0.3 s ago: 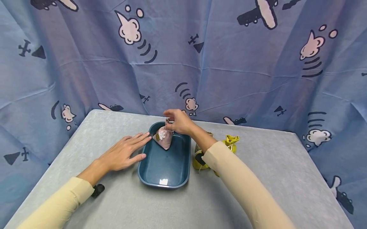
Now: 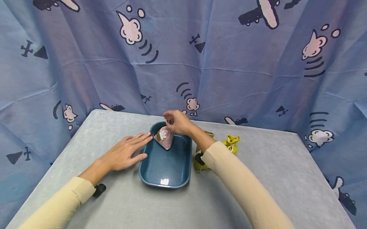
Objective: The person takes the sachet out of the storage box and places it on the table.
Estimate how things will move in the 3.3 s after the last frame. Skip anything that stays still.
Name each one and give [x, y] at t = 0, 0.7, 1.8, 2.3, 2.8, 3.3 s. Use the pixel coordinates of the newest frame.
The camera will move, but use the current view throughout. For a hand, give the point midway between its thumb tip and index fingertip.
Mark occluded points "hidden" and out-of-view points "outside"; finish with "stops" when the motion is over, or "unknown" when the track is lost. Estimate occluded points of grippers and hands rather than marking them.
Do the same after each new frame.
pink drawstring sachet: [165, 137] [165, 138] [169, 136] [180, 127] [200, 119] [219, 119]
right hand: [170, 122] [171, 126] [174, 121] [188, 110] [211, 102] [233, 103]

